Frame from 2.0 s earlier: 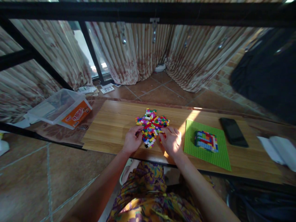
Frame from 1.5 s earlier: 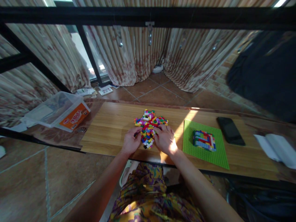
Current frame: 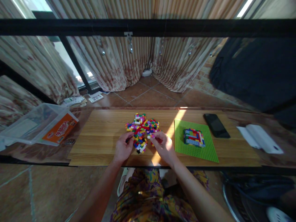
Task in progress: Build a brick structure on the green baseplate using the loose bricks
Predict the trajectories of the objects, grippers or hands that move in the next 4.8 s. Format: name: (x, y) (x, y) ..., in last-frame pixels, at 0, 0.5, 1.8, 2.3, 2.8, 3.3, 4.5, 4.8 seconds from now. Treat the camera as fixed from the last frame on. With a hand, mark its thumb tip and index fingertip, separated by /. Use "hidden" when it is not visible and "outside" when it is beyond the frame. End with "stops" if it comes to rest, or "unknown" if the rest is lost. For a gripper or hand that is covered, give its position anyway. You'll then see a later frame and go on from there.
white brick: hidden (138, 139) (138, 139) (138, 140) (178, 138) (191, 137) stops
left hand: (132, 139)/(134, 134) (137, 143)/(139, 138) (135, 141)/(136, 141) (138, 142)/(139, 141) stops
right hand: (152, 138)/(153, 139) (142, 139)/(142, 141) (148, 137)/(145, 138) (140, 141)/(138, 140) (181, 139)/(178, 140) (193, 137)/(191, 138) (196, 137)/(195, 137) (196, 137)/(195, 138)

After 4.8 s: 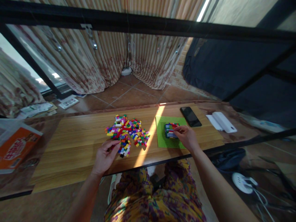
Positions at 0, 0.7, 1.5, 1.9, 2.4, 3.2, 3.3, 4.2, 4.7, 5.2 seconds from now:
small pale brick: hidden hidden hidden (148, 142) (168, 134) (168, 133) (168, 133) (168, 134) (168, 136) hidden
right hand: (175, 131)/(174, 132) (171, 130)/(173, 132) (148, 139)/(148, 139) (150, 140)/(149, 142) (168, 133)/(169, 133) (169, 132)/(168, 133) (169, 132)/(168, 133) (169, 134)/(166, 133) (168, 138)/(166, 134) (162, 143)/(161, 137)

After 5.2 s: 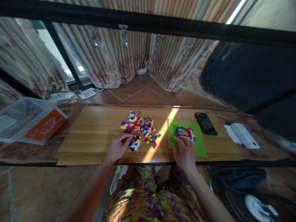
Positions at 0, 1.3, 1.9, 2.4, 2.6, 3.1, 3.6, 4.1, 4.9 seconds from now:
red brick: hidden (156, 142) (156, 142) (160, 140) (164, 138) (187, 127) (180, 124) stops
right hand: (173, 144)/(173, 138) (157, 142)/(155, 142) (157, 141)/(155, 141) (160, 140)/(158, 139) (166, 139)/(164, 138) (190, 128)/(186, 127) (182, 125)/(177, 119) stops

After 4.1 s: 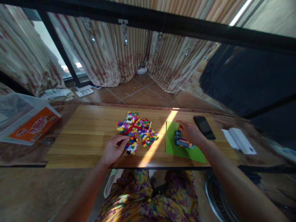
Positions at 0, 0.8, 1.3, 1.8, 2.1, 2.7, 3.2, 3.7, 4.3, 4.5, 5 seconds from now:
right hand: (180, 128)/(174, 122) (180, 129)/(174, 123) (179, 128)/(174, 124) (180, 129)/(175, 124) (180, 129)/(175, 125) (180, 129)/(176, 125) (183, 131)/(180, 132) (180, 129)/(179, 130) (177, 129)/(178, 129) (178, 130)/(178, 129) (167, 134)/(164, 134)

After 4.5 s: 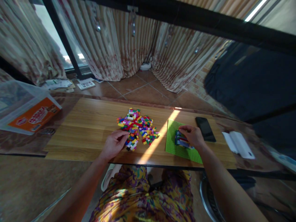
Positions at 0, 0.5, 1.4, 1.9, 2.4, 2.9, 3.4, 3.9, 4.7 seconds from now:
small yellow brick: hidden hidden (158, 135) (157, 136) (168, 131) (183, 129) (180, 132) (185, 132) (181, 129)
right hand: (179, 129)/(179, 129) (168, 133)/(165, 132) (159, 136)/(157, 135) (160, 136)/(157, 136) (166, 134)/(167, 132) (182, 130)/(182, 128) (182, 132)/(180, 131) (187, 132)/(184, 131) (184, 130)/(180, 126)

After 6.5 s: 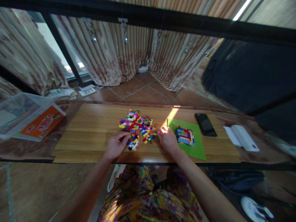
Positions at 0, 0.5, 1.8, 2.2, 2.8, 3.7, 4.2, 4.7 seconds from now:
small orange-red brick: hidden hidden hidden hidden (157, 131) (189, 127) (185, 127) (184, 127)
right hand: (158, 133)/(157, 134) (159, 132)/(157, 137) (157, 132)/(155, 133) (157, 132)/(156, 134) (158, 132)/(156, 135) (189, 127)/(187, 128) (186, 126)/(185, 127) (184, 126)/(183, 128)

